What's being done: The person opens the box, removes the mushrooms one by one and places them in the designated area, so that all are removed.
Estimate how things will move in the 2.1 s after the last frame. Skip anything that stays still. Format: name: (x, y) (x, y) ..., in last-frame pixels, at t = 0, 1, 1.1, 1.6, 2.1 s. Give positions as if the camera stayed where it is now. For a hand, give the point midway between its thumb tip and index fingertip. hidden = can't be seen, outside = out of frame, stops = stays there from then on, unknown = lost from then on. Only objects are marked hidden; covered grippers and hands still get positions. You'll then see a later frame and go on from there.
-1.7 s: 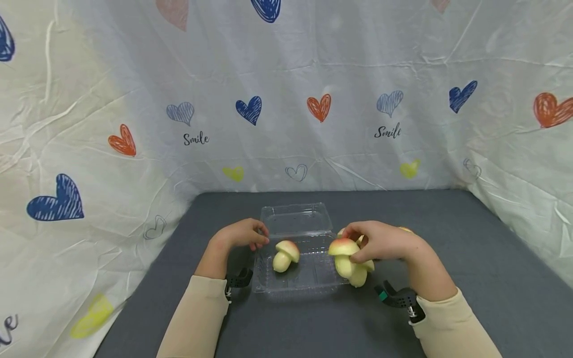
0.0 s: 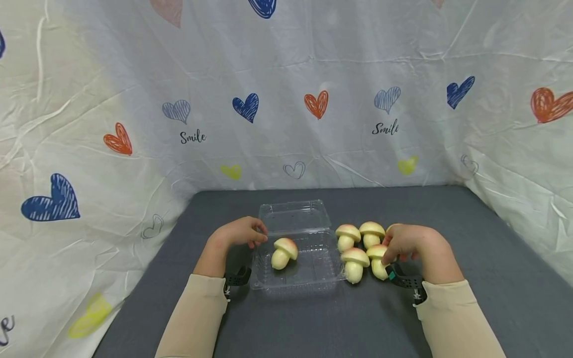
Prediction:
right hand: (383, 258) (353, 219) (342, 219) (294, 245) (282, 251)

